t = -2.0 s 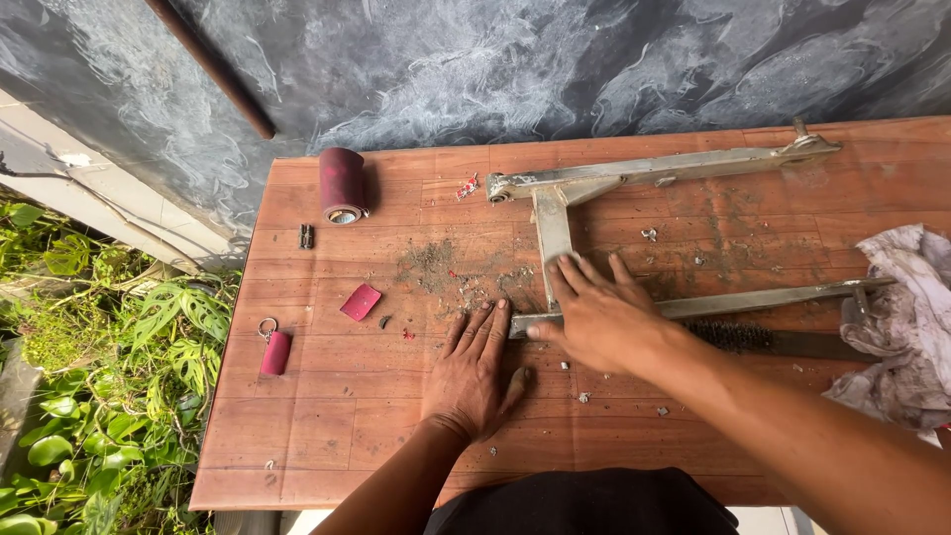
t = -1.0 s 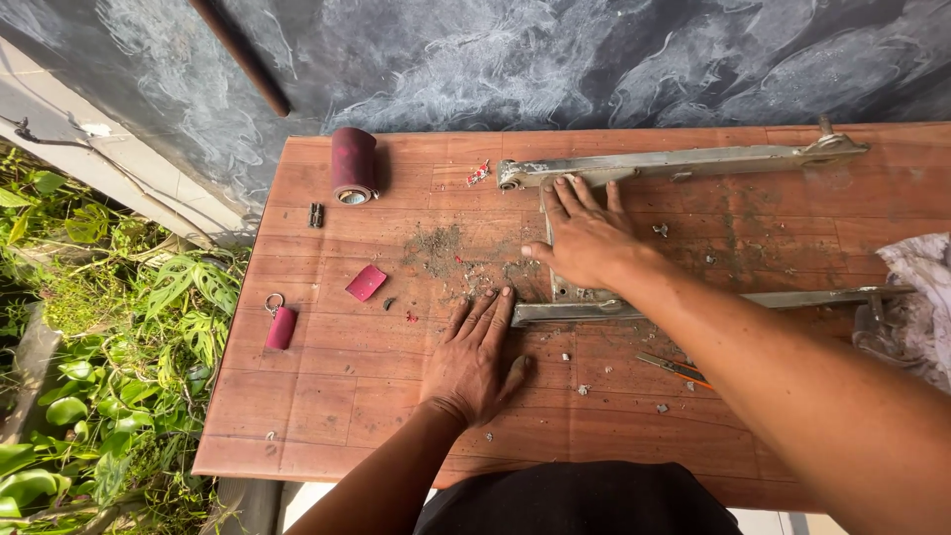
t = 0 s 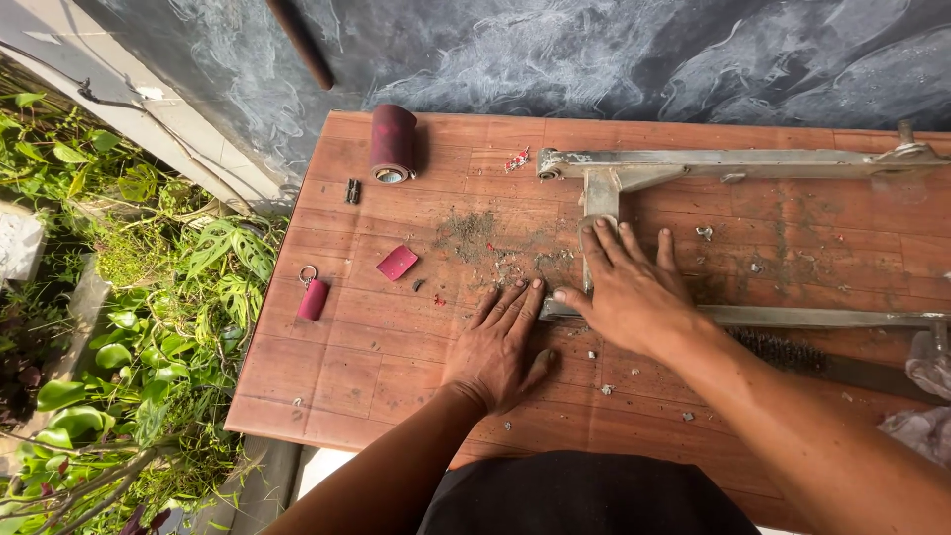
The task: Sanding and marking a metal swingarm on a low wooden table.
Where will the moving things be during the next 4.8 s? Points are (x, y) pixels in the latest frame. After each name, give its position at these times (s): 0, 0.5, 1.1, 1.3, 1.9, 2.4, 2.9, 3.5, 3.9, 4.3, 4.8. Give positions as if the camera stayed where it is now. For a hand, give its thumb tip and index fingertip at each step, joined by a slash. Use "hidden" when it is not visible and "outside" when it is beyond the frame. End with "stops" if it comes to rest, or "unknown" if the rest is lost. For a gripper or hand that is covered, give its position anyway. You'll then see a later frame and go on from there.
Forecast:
small worn sandpaper piece: (599, 224) (601, 181) (602, 185) (604, 244) (601, 211) (602, 181) (598, 253) (601, 256) (607, 189) (604, 257) (603, 237)
right hand: (556, 283)/(589, 234) (565, 225)/(591, 181) (569, 230)/(595, 190) (570, 296)/(592, 249) (564, 259)/(591, 218) (570, 232)/(595, 191) (562, 303)/(592, 260) (560, 307)/(592, 264) (565, 239)/(599, 198) (559, 308)/(595, 266) (562, 292)/(591, 247)

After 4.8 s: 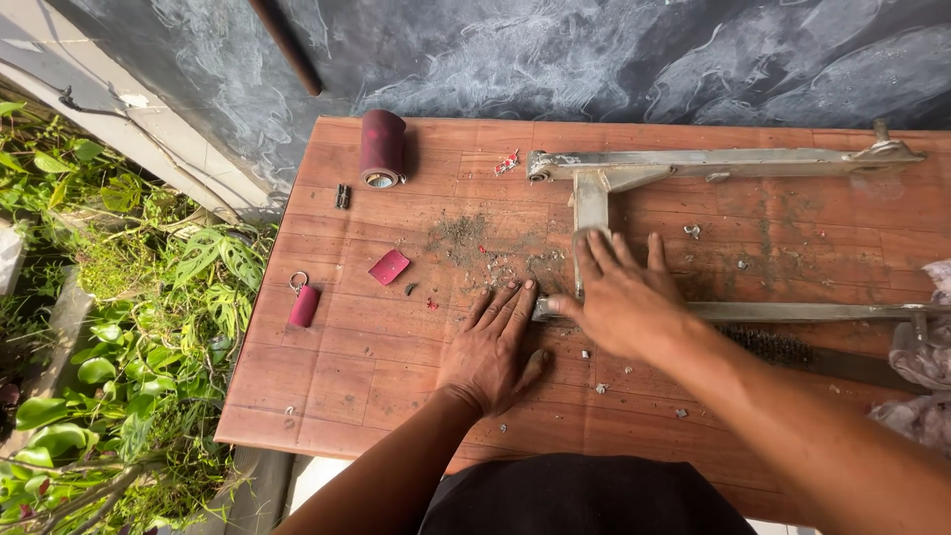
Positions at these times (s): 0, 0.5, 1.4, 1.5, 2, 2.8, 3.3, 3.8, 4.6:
silver metal swingarm: (687, 232) (688, 230) (693, 234) (690, 233) (697, 234) (715, 224) (727, 224) (647, 255) (603, 305)
small worn sandpaper piece: (591, 236) (589, 200) (598, 272) (593, 257) (588, 271) (755, 277) (766, 276) (681, 312) (653, 353)
left hand: (544, 359)/(532, 280) (545, 360)/(532, 281) (543, 360)/(534, 282) (544, 359)/(533, 282) (551, 362)/(535, 282) (640, 328)/(653, 274) (655, 318)/(681, 279) (587, 348)/(609, 304) (564, 414)/(567, 373)
right hand: (553, 292)/(580, 246) (550, 255)/(580, 212) (559, 335)/(590, 288) (554, 318)/(582, 269) (577, 297)/(582, 300) (750, 289)/(750, 289) (762, 315)/(745, 277) (677, 342)/(671, 323) (659, 366)/(656, 363)

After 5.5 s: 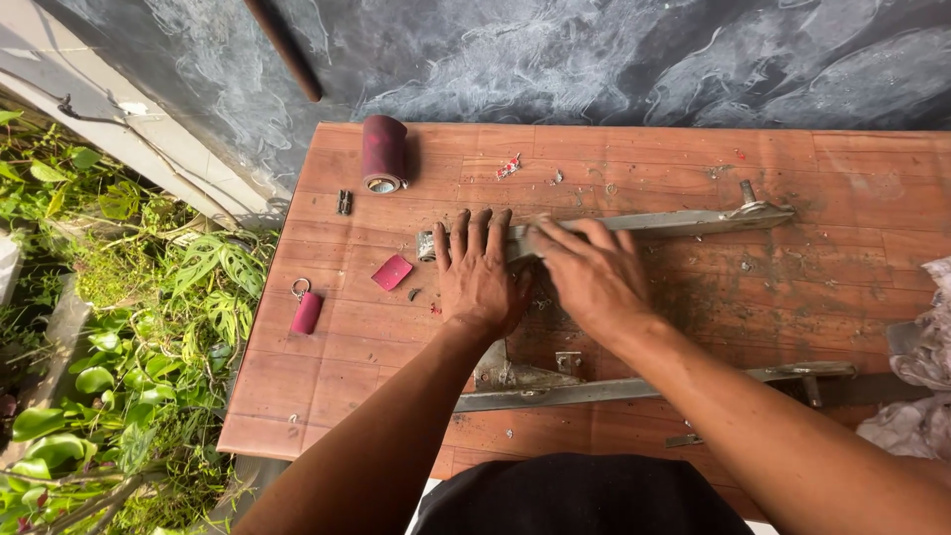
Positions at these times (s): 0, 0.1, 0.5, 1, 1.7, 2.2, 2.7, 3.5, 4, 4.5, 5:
small worn sandpaper piece: (536, 232) (577, 227) (601, 222) (670, 216) (595, 221) (698, 209) (698, 212) (683, 205) (698, 212) (634, 211) (559, 222)
left hand: (528, 273)/(504, 212) (528, 273)/(503, 213) (528, 273)/(506, 216) (528, 273)/(506, 217) (526, 272)/(506, 218) (526, 273)/(506, 220) (524, 274)/(504, 227) stops
right hand: (552, 258)/(525, 230) (590, 251)/(567, 224) (597, 259)/(588, 225) (639, 271)/(660, 209) (580, 282)/(586, 209) (662, 267)/(687, 202) (684, 280)/(691, 207) (654, 268)/(672, 202) (678, 278)/(682, 200) (631, 271)/(630, 191) (563, 293)/(554, 217)

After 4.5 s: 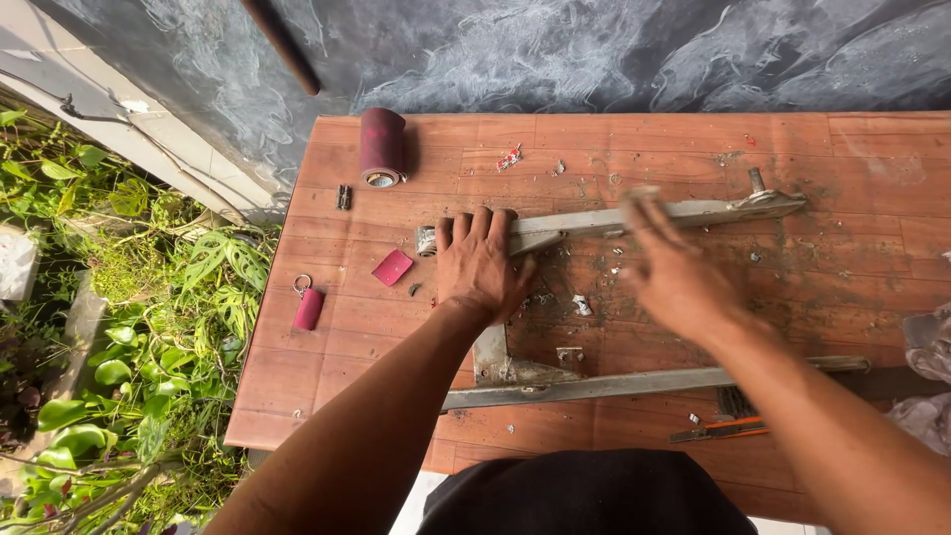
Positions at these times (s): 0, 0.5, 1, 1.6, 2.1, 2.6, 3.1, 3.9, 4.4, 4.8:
small worn sandpaper piece: (640, 201) (561, 212) (591, 207) (587, 202) (622, 201) (659, 198) (553, 219) (643, 199) (549, 216) (674, 196)
right hand: (636, 263)/(637, 179) (565, 286)/(556, 207) (575, 278)/(577, 198) (571, 268)/(573, 193) (615, 273)/(610, 191) (669, 261)/(653, 185) (578, 276)/(551, 206) (646, 265)/(637, 188) (568, 283)/(550, 209) (649, 262)/(662, 194)

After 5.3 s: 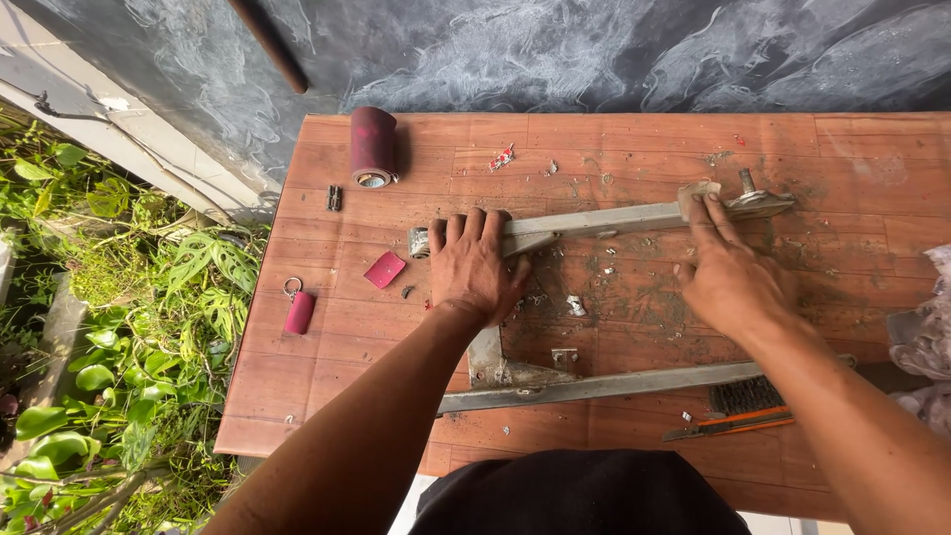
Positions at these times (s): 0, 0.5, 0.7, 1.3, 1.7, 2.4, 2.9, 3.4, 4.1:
small worn sandpaper piece: (698, 196) (641, 200) (697, 194) (704, 197) (652, 203) (700, 202) (682, 190) (636, 196) (692, 190)
right hand: (690, 266)/(705, 193) (640, 266)/(632, 184) (666, 265)/(690, 189) (676, 266)/(698, 196) (648, 266)/(646, 190) (693, 267)/(706, 198) (675, 258)/(678, 182) (634, 248)/(631, 188) (678, 255)/(689, 185)

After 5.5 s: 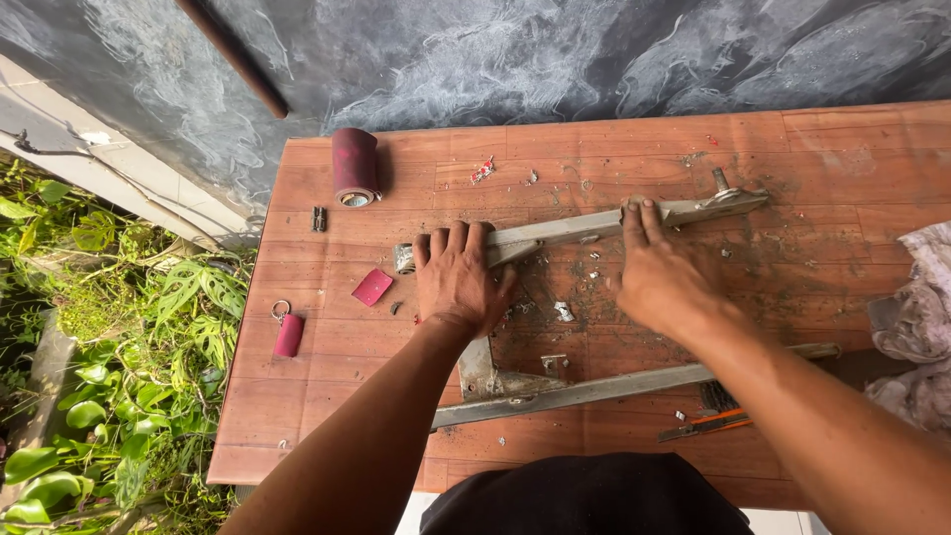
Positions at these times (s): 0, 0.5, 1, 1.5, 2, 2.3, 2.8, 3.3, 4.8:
silver metal swingarm: (580, 306) (579, 305) (579, 304) (577, 303) (579, 308) (581, 306) (570, 312) (534, 307) (529, 315)
small worn sandpaper piece: (637, 208) (620, 207) (634, 203) (665, 192) (577, 219) (508, 233) (528, 232) (502, 230) (374, 247)
left hand: (507, 275)/(483, 240) (508, 275)/(484, 240) (508, 273)/(485, 239) (506, 274)/(481, 239) (507, 276)/(482, 235) (508, 276)/(483, 228) (468, 279)/(432, 232) (423, 282)/(404, 242) (406, 278)/(384, 231)
right hand: (630, 271)/(637, 208) (616, 265)/(614, 200) (618, 262)/(627, 199) (669, 254)/(672, 195) (614, 272)/(584, 204) (532, 282)/(499, 229) (544, 294)/(519, 219) (510, 271)/(502, 226) (369, 280)/(367, 257)

